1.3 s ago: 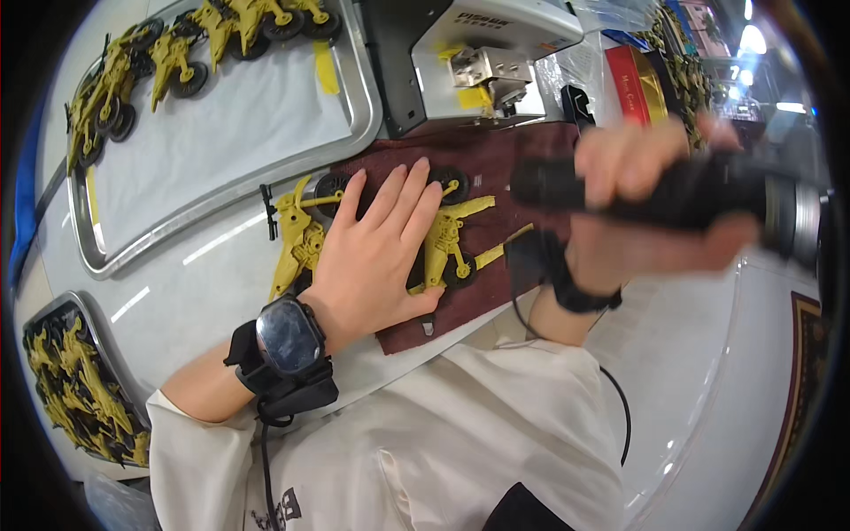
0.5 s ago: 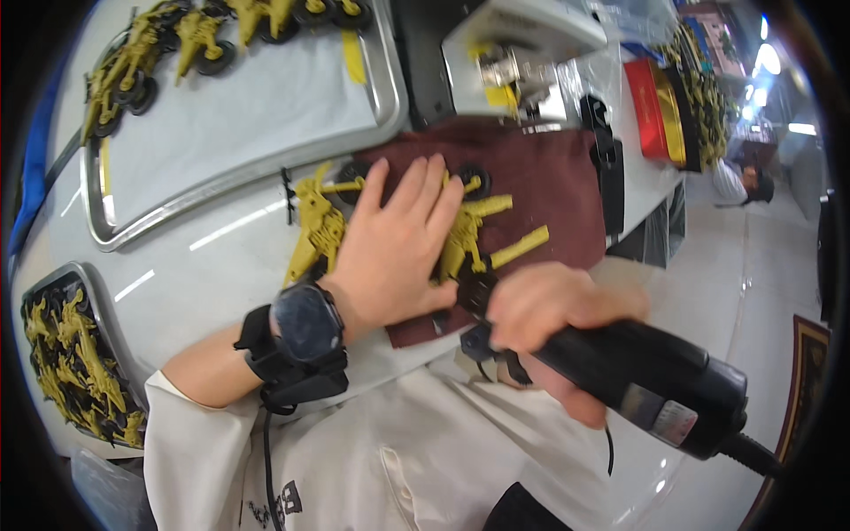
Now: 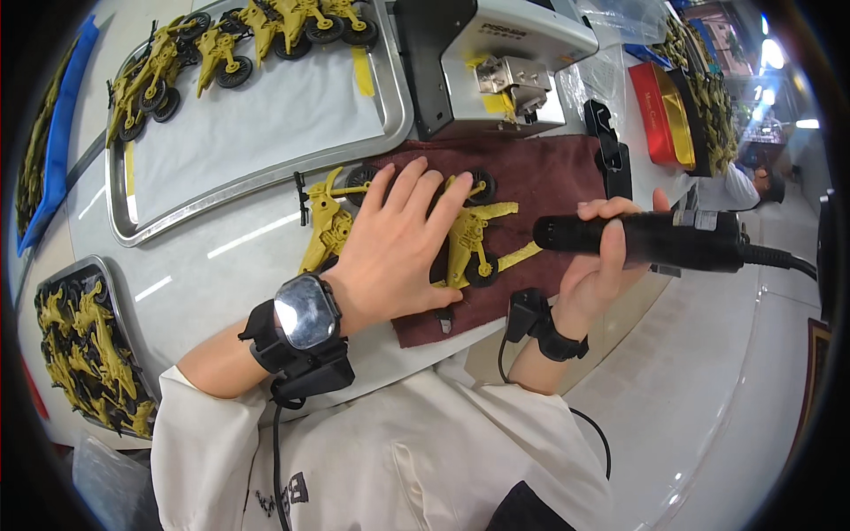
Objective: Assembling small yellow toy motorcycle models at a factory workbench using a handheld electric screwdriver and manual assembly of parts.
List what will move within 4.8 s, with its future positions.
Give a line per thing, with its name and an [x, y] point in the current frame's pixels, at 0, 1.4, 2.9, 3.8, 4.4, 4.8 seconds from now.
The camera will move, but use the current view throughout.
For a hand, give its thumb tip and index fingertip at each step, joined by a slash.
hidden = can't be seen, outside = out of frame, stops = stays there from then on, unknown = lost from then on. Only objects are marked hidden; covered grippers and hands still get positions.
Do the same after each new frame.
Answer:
black electric screwdriver: [644, 239] [637, 245] [644, 241] [675, 217] [635, 266] [612, 222]
yellow toy motorcycle: [465, 236] [100, 332] hidden hidden hidden hidden
yellow toy motorcycle: [328, 223] [328, 223] [461, 247] [465, 260] [459, 250] [456, 251]
left hand: [448, 284]/[467, 176] [222, 308]/[192, 208] [461, 294]/[478, 202] [460, 315]/[478, 214] [460, 305]/[458, 185] [459, 297]/[465, 191]
right hand: [632, 228]/[662, 188] [632, 226]/[660, 209] [651, 234]/[664, 196] [724, 268]/[724, 126] [648, 327]/[680, 163] [561, 263]/[596, 121]

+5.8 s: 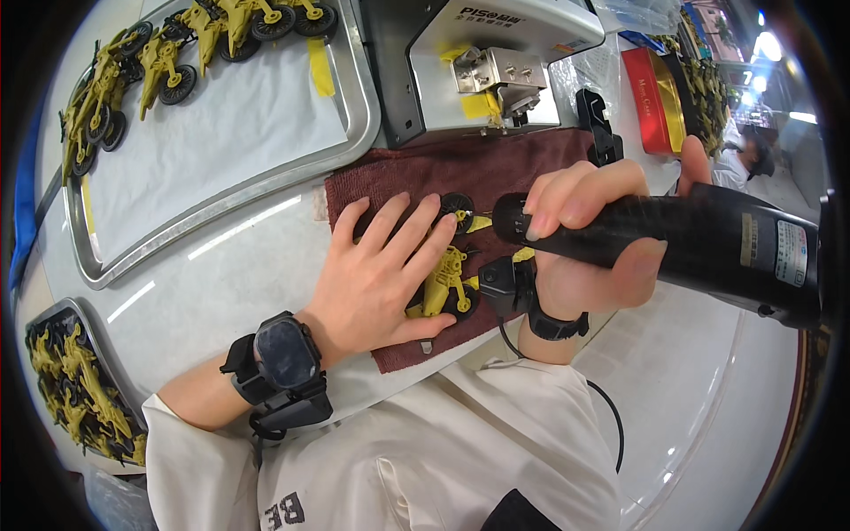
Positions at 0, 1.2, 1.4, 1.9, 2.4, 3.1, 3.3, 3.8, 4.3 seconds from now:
black electric screwdriver: [664, 242] [649, 343] [640, 327] [632, 318] [671, 108] [622, 379] [629, 378] [611, 372] [712, 117]
left hand: [445, 316]/[453, 219] [436, 313]/[450, 217] [437, 314]/[454, 218] [439, 317]/[452, 217] [440, 320]/[447, 220] [435, 316]/[452, 216] [436, 316]/[451, 218] [425, 324]/[452, 214] [429, 326]/[454, 218]
right hand: [665, 250]/[668, 106] [654, 404]/[712, 246] [648, 392]/[700, 236] [586, 377]/[639, 215] [756, 109]/[690, 11] [583, 426]/[669, 291] [589, 422]/[680, 314] [557, 400]/[642, 316] [738, 81]/[716, 30]

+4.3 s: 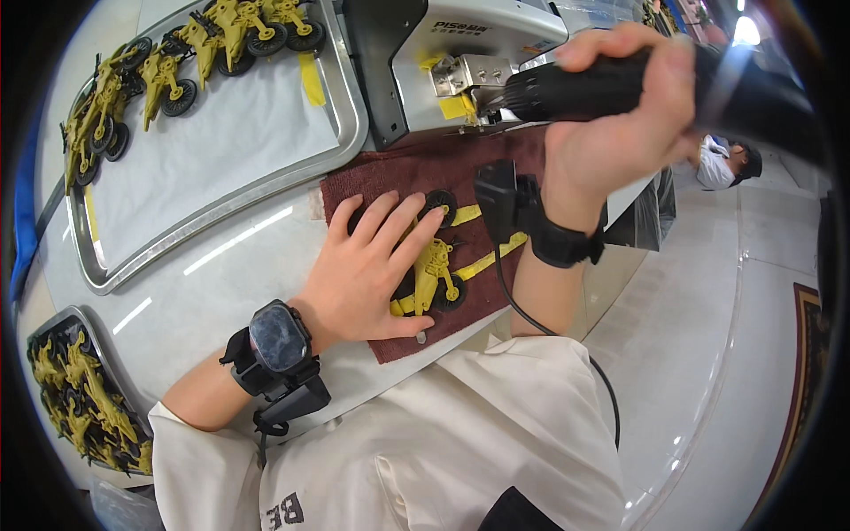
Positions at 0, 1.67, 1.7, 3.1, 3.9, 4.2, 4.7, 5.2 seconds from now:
black electric screwdriver: [664, 90] [610, 201] [609, 203] [678, 87] [626, 304] [606, 261] [654, 223] [614, 293]
yellow toy motorcycle: [430, 263] [65, 419] [65, 419] hidden hidden hidden hidden hidden
yellow toy motorcycle: [109, 98] [109, 98] [109, 98] [388, 220] [420, 253] [430, 250] stops
right hand: [682, 53]/[665, 11] [651, 208]/[622, 156] [652, 211]/[623, 155] [730, 131]/[637, 23] [664, 408]/[676, 220] [655, 361]/[629, 197] [732, 338]/[727, 128] [676, 395]/[680, 187]

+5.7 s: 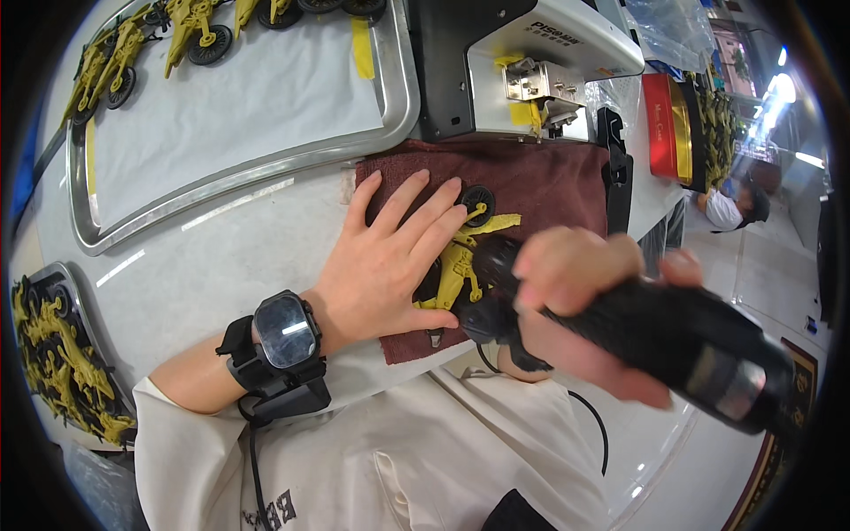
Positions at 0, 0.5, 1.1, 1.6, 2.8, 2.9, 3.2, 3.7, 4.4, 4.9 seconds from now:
black electric screwdriver: [637, 332] [696, 280] [676, 291] [666, 249] [620, 382] [620, 384] [639, 375] [712, 177] [585, 418] [654, 331]
yellow toy motorcycle: [456, 262] [463, 258] [461, 255] [460, 253] [468, 266] [468, 265] [465, 265] [462, 261] [452, 276] [415, 307]
right hand: [653, 430]/[703, 250] [728, 423]/[787, 222] [695, 394]/[722, 204] [689, 346]/[678, 176] [600, 459]/[661, 344] [596, 458]/[658, 345] [617, 450]/[656, 336] [797, 253]/[737, 94] [561, 490]/[619, 369] [705, 400]/[719, 286]

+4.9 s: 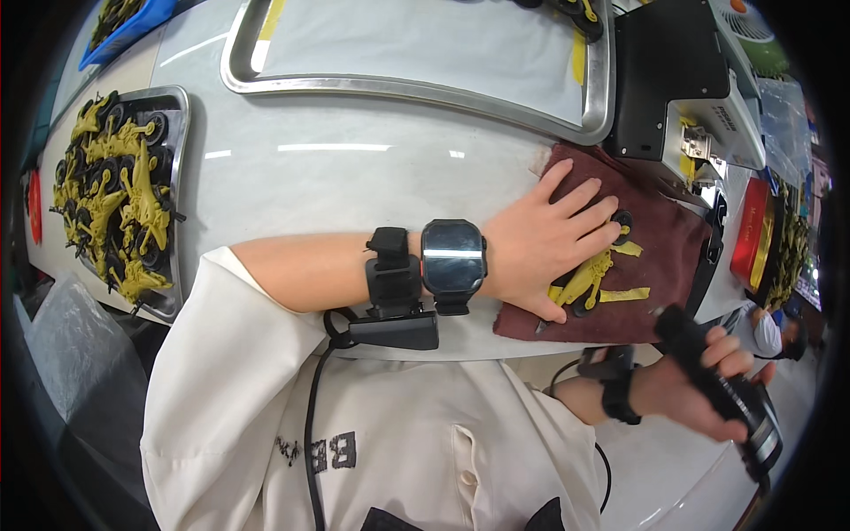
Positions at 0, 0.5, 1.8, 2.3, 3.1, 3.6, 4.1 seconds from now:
black electric screwdriver: [715, 378] [729, 208] stops
yellow toy motorcycle: [590, 269] [579, 299] hidden hidden hidden [626, 281] [626, 281]
left hand: [555, 307]/[617, 227] [568, 311]/[629, 246] [566, 381]/[567, 371] [551, 377]/[554, 361] [543, 393]/[548, 373] [551, 396]/[553, 380] [764, 58]/[739, 28]
right hand: [737, 446]/[770, 353] [597, 450]/[683, 359] [432, 367]/[451, 311] [455, 353]/[474, 321] [443, 278]/[462, 264] [415, 409]/[429, 383] [449, 309]/[474, 225]

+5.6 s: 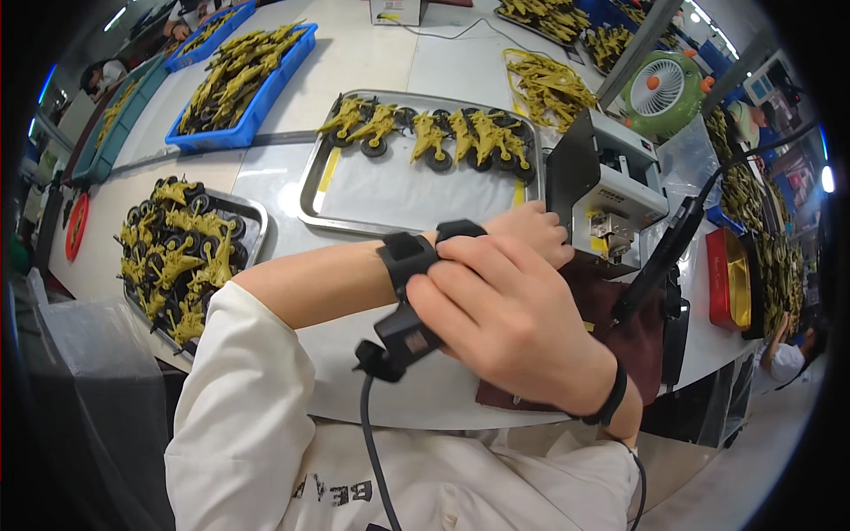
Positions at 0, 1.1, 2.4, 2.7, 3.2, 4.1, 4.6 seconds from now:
left hand: [541, 269]/[541, 254] [567, 270]/[564, 252] [543, 174]/[539, 160] [517, 216]/[511, 210] [539, 240]/[525, 225] [531, 282]/[509, 252] [557, 260]/[533, 245]
right hand: [444, 320]/[425, 290] [452, 352]/[467, 235] [359, 307]/[372, 231] [414, 251]/[397, 164] [386, 270]/[343, 232] [412, 259]/[403, 199] [419, 278]/[406, 206]

